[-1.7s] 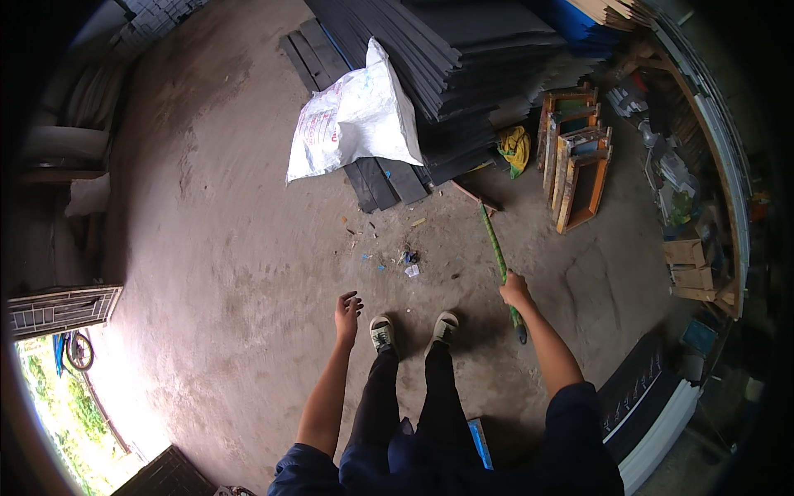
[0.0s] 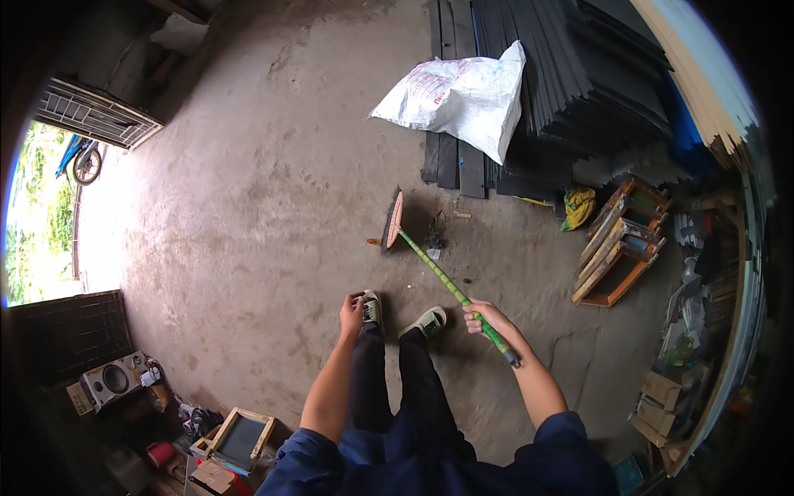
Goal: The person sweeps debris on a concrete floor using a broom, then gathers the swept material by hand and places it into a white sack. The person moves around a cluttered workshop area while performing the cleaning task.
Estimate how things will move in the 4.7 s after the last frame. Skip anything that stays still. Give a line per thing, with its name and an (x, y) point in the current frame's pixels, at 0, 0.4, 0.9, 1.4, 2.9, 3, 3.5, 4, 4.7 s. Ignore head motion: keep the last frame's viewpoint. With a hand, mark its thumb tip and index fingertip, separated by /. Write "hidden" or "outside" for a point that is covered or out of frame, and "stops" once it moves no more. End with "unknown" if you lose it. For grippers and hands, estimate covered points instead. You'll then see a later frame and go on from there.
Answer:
green-handled broom: (438, 272) (484, 278) (462, 308) (477, 323) (474, 285) (482, 293) (593, 284) (574, 225) (520, 218)
left hand: (358, 300)/(358, 295) (354, 319)/(355, 314) (355, 314)/(357, 308) (338, 322)/(340, 317) (344, 312)/(346, 307) (341, 311)/(342, 306) (337, 270)/(338, 265) (372, 254)/(372, 249) (400, 221)/(402, 219)
right hand: (468, 310)/(468, 307) (509, 312)/(503, 301) (493, 350)/(495, 330) (506, 369)/(507, 343) (505, 323)/(504, 301) (519, 330)/(516, 313) (646, 288)/(633, 274) (584, 202)/(587, 206) (545, 260)/(557, 261)

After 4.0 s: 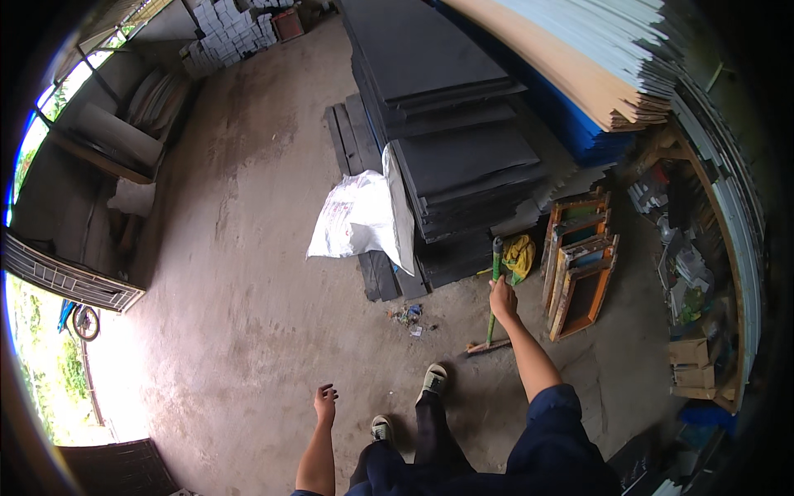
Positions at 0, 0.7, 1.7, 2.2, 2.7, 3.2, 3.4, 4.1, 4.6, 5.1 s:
green-handled broom: (494, 301) (450, 311) stops
small flat wooden stick: (415, 308) (415, 308) (415, 308) (415, 308) (415, 308) (415, 308) (415, 308) (415, 308) (408, 311) (407, 327)
left hand: (329, 390)/(329, 386) (345, 355)/(347, 352) (394, 331)/(390, 312) (391, 326)/(387, 308) (392, 323)/(393, 307) (392, 322)/(393, 307) (392, 321)/(390, 306) (382, 315)/(383, 308) (401, 314)/(399, 305) (401, 326)/(401, 322)
right hand: (492, 279)/(500, 279) (486, 337)/(499, 332) (412, 328)/(423, 320) (406, 311)/(413, 302) (400, 331)/(414, 318) (395, 328)/(405, 311) (394, 324)/(398, 309) (404, 316)/(403, 311) (410, 334)/(417, 325) (407, 332)/(412, 326)

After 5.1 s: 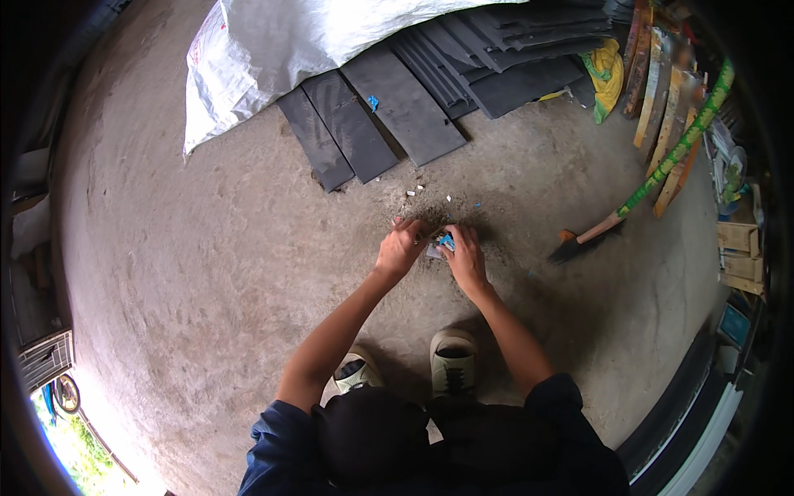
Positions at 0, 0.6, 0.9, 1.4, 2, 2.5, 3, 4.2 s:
white woven sack: (304, 42) (304, 42) (304, 42) (304, 42) outside outside outside hidden
clump of debris scraps: (443, 244) (470, 148) (579, 34) outside outside outside hidden hidden
small flat wooden stick: (431, 234) (426, 130) hidden hidden hidden hidden hidden hidden
left hand: (427, 238)/(425, 228) (410, 149)/(399, 143) outside unknown
right hand: (442, 248)/(450, 231) (467, 147)/(476, 140) (589, 11)/(595, 22) outside outside outside outside unknown

